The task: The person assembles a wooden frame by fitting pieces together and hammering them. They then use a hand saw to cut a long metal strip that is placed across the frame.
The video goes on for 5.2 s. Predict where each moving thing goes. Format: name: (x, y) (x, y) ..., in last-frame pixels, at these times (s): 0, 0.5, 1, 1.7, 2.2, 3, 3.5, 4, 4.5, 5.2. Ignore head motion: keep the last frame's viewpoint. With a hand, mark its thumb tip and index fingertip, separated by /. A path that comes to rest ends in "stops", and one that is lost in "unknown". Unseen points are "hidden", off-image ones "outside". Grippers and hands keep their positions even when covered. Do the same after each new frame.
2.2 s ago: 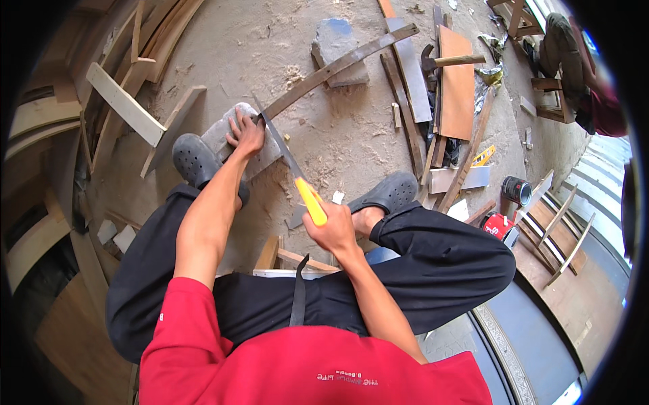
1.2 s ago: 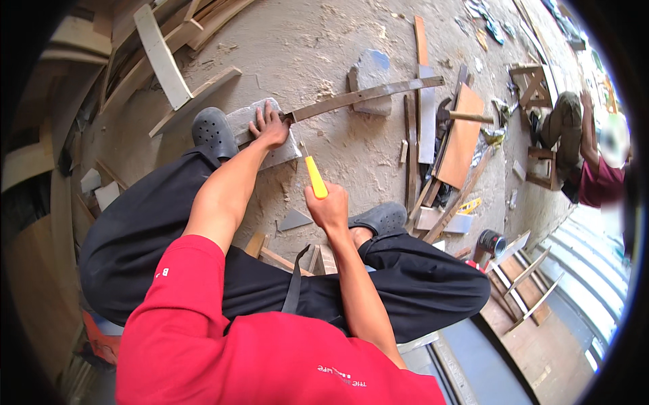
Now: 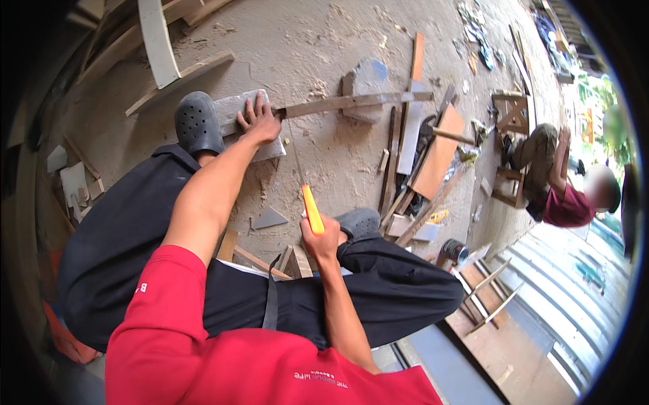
hand saw with yellow handle: (305, 186) (301, 177) (298, 159) (296, 170) (303, 183) (306, 170) (316, 190) (308, 161) (308, 182) (305, 179)
left hand: (279, 117)/(264, 105) (276, 116)/(260, 106) (279, 114)/(261, 104) (270, 114)/(255, 104) (272, 116)/(259, 105) (284, 131)/(274, 107) (284, 139)/(274, 106) unknown
right hand: (302, 218)/(306, 225) (298, 211)/(302, 210) (296, 190)/(299, 195) (291, 203)/(295, 200) (301, 214)/(304, 218) (307, 205)/(314, 214) (317, 223)/(321, 232) (310, 196)/(313, 206) (306, 213)/(311, 222) (304, 212)/(309, 218)

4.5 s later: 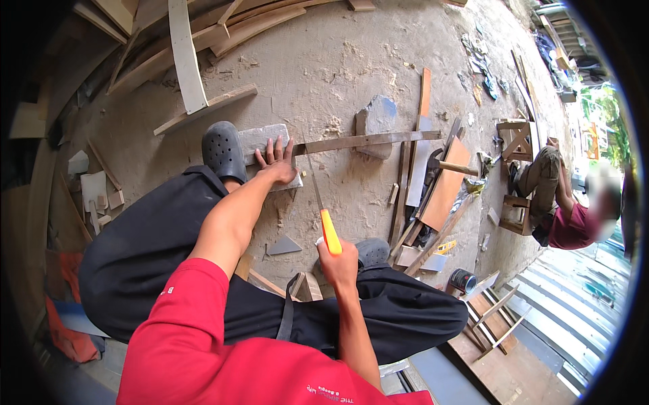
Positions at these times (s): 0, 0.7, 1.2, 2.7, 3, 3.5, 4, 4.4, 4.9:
hand saw with yellow handle: (323, 211) (321, 207) (328, 209) (320, 203) (322, 216) (326, 219) (317, 207) (320, 210) (314, 191)
right hand: (321, 239)/(325, 247) (319, 237)/(324, 244) (325, 240)/(328, 249) (316, 232)/(319, 232) (318, 249)/(319, 253) (325, 253)/(326, 257) (312, 238)/(316, 238) (317, 241)/(319, 246) (311, 223)/(316, 227)

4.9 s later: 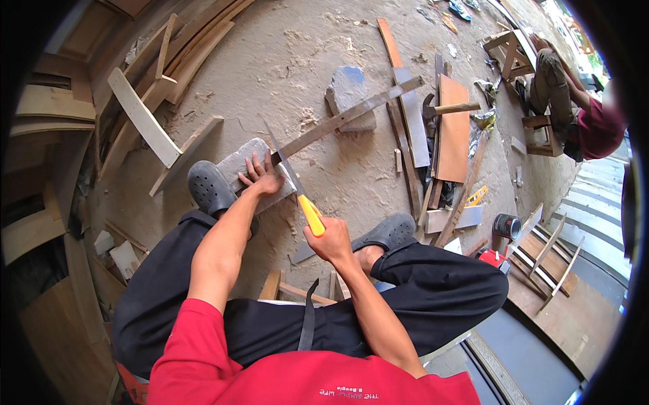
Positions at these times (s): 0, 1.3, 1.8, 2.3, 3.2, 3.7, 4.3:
hand saw with yellow handle: (301, 195) (304, 200) (311, 199) (314, 197) (305, 206) (308, 222) (305, 201)
left hand: (285, 176)/(265, 151) (259, 170)/(258, 152) (284, 174)/(264, 148) (286, 170)/(274, 150) (272, 163)/(271, 158) stops
right hand: (309, 228)/(317, 229) (308, 234)/(313, 235) (319, 229)/(326, 231) (325, 227)/(332, 235) (311, 237)/(321, 243) (313, 253)/(321, 260) (311, 233)/(316, 236)

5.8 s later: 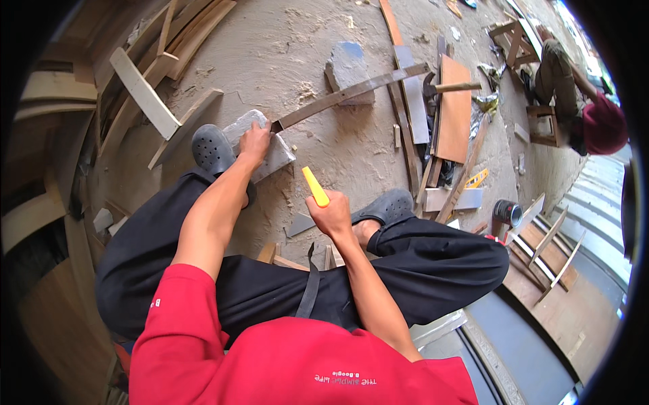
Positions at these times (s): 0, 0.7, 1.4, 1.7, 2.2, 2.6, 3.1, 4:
hand saw with yellow handle: (305, 169) (312, 171) (300, 182) (294, 169) (294, 160) (298, 183) (303, 181) (296, 164)
right hand: (309, 200)/(314, 203) (323, 201)/(328, 211) (303, 207)/(314, 215) (299, 204)/(306, 210) (298, 194)/(304, 200) (302, 216)/(312, 221) (305, 207)/(312, 212) (305, 200)/(315, 209)

